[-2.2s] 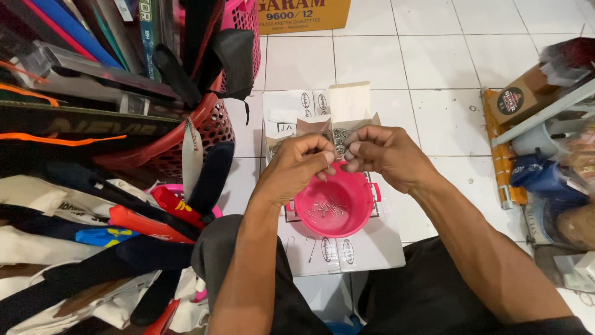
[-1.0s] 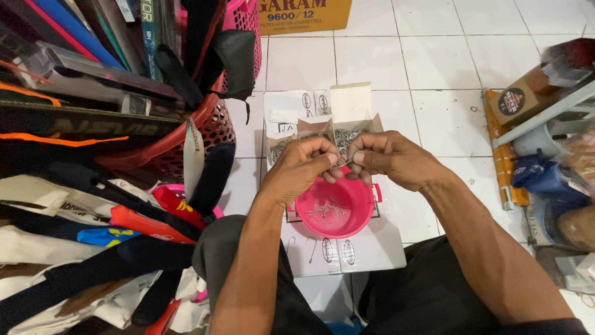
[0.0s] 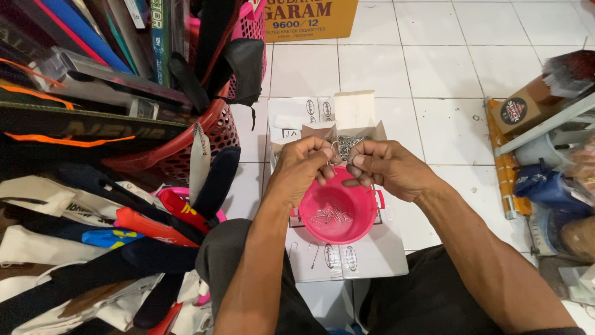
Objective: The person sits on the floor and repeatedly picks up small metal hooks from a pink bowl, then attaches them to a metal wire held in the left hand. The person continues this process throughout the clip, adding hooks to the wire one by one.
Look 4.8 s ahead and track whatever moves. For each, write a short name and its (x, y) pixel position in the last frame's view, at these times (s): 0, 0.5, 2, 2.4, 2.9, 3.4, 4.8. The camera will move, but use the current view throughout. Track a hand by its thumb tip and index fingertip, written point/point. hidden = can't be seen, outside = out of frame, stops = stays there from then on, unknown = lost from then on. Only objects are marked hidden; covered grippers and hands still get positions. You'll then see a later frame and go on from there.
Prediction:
thin hooked metal wire: (333, 152) (332, 153) (334, 141) (340, 146) (289, 126) (271, 120) (267, 122)
left hand: (331, 152)/(335, 151) (329, 155)/(334, 154) (334, 143)/(338, 140) (340, 148)/(341, 144) (289, 127)/(291, 124) (269, 124)/(273, 123) (265, 125)/(268, 122)
right hand: (353, 160)/(349, 164) (352, 169)/(351, 174) (342, 162)/(344, 166) (349, 158)/(350, 161) (337, 165)/(336, 166) (293, 157)/(299, 163) (291, 316)/(270, 292)

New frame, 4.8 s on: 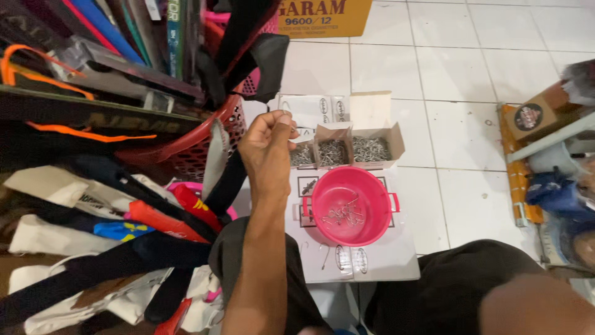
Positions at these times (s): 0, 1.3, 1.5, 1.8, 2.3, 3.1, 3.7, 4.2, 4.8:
thin hooked metal wire: (289, 118) (319, 129) (324, 131) (348, 142) (359, 154) (358, 148) (363, 148) (360, 148) (287, 117)
small metal hook: hidden hidden hidden (363, 180) (369, 161) (365, 150) (368, 155) (361, 159) hidden
left hand: (287, 121)/(290, 118) (316, 134)/(321, 132) (323, 136)/(329, 133) (344, 147)/(350, 144) (357, 156)/(363, 154) (355, 148)/(360, 147) (363, 150)/(364, 145) (361, 152)/(364, 150) (288, 123)/(290, 120)
right hand: (314, 318)/(291, 292) (339, 217)/(343, 220) (346, 211)/(341, 210) (365, 188)/(357, 182) (375, 161)/(368, 156) (364, 156)/(364, 149) (368, 157)/(365, 162) (362, 162)/(362, 161) (327, 157)/(327, 155)

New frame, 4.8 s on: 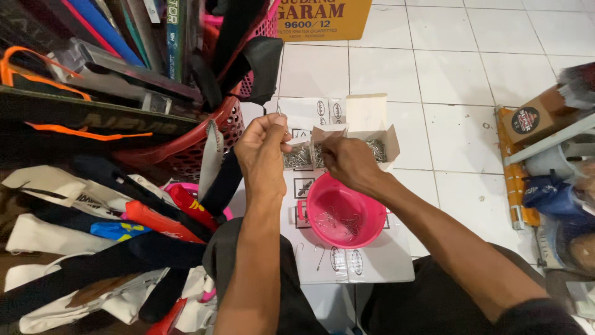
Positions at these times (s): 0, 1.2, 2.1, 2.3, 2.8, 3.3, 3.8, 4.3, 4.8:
thin hooked metal wire: (282, 117) (345, 149) (348, 161) (351, 165) (357, 166) (352, 164) (351, 163) (347, 152) (344, 145)
small metal hook: hidden hidden (351, 183) (359, 174) (361, 169) (363, 169) (360, 167) (351, 174) (349, 172)
left hand: (283, 123)/(285, 120) (343, 152)/(348, 147) (347, 164)/(352, 164) (353, 166)/(359, 167) (356, 166)/(359, 164) (351, 167)/(355, 167) (350, 167)/(354, 169) (346, 157)/(353, 159) (342, 148)/(346, 150)
right hand: (324, 158)/(324, 156) (343, 209)/(342, 209) (361, 177)/(354, 170) (372, 164)/(365, 157) (371, 158)/(369, 153) (370, 162)/(369, 154) (364, 168)/(363, 166) (360, 181)/(353, 183) (352, 175)/(349, 178)

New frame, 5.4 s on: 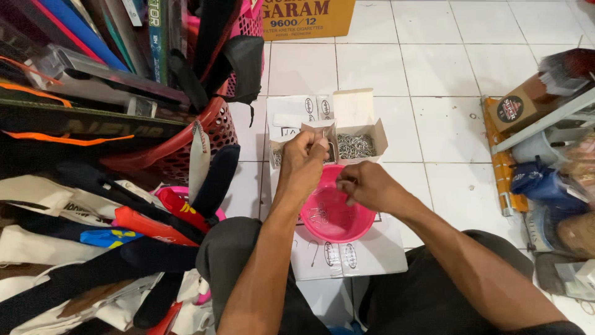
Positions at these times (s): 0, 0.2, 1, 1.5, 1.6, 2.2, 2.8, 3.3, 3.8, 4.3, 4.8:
thin hooked metal wire: (324, 139) (325, 138) (337, 144) (267, 120) (271, 120) (278, 123) (289, 127) (317, 141) (328, 144) (341, 145) (341, 145)
small metal hook: (338, 181) (336, 165) (342, 155) hidden hidden hidden hidden hidden hidden hidden hidden
small metal hook: hidden hidden hidden hidden hidden hidden hidden (339, 187) (348, 171) (345, 154) (345, 153)
left hand: (324, 143)/(328, 146) (323, 141)/(329, 145) (337, 146)/(341, 142) (265, 122)/(269, 119) (267, 122)/(272, 122) (274, 123)/(281, 122) (288, 130)/(293, 130) (315, 146)/(321, 146) (326, 150)/(330, 146) (341, 147)/(343, 142) (341, 146)/(346, 144)
right hand: (344, 187)/(339, 190) (341, 168)/(335, 172) (345, 156)/(344, 155) (302, 156)/(309, 151) (294, 153)/(303, 150) (314, 204)/(316, 202) (326, 212)/(331, 216) (347, 193)/(343, 196) (352, 169)/(350, 172) (351, 156)/(350, 157) (348, 155)/(348, 156)

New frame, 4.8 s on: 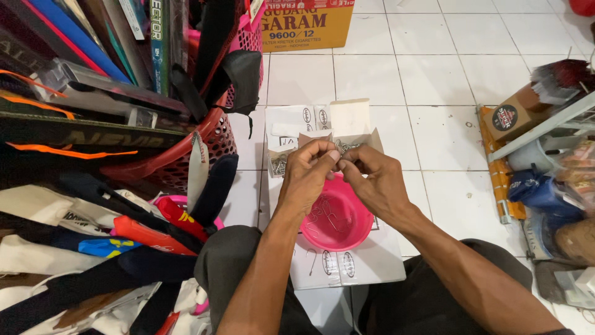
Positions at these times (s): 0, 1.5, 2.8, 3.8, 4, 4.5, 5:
thin hooked metal wire: (336, 153) (278, 131) (302, 140) (333, 161) stops
left hand: (336, 153)/(340, 152) (275, 136)/(282, 132) (300, 144)/(306, 144) (330, 165)/(337, 162) stops
right hand: (343, 163)/(343, 163) (308, 179)/(311, 179) (332, 220)/(330, 214) (341, 181)/(338, 178) (341, 181)/(338, 177) (342, 182)/(337, 175) (339, 179)/(336, 168)

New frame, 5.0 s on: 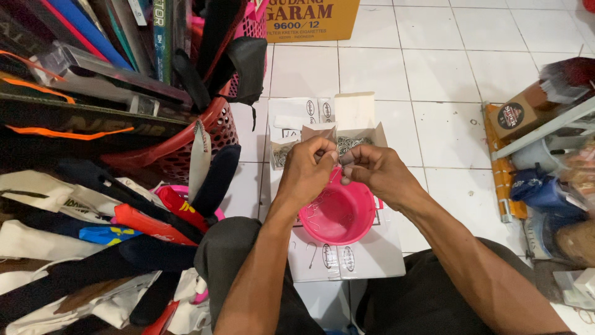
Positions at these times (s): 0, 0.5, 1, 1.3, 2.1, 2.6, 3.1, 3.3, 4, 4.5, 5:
thin hooked metal wire: (335, 154) (331, 151) (332, 148) (323, 139) (332, 147) (331, 146) (333, 143) stops
left hand: (333, 157)/(338, 156) (328, 152)/(334, 152) (327, 149)/(333, 147) (320, 144)/(326, 142) (328, 152)/(333, 149) (327, 148)/(332, 146) (330, 144)/(336, 140) stops
right hand: (343, 173)/(340, 161) (349, 169)/(341, 162) (336, 184)/(328, 173) (344, 173)/(336, 171) (349, 176)/(339, 176) (352, 172)/(344, 173) (354, 172)/(345, 173) (354, 170)/(345, 170) (357, 168)/(348, 168) stops

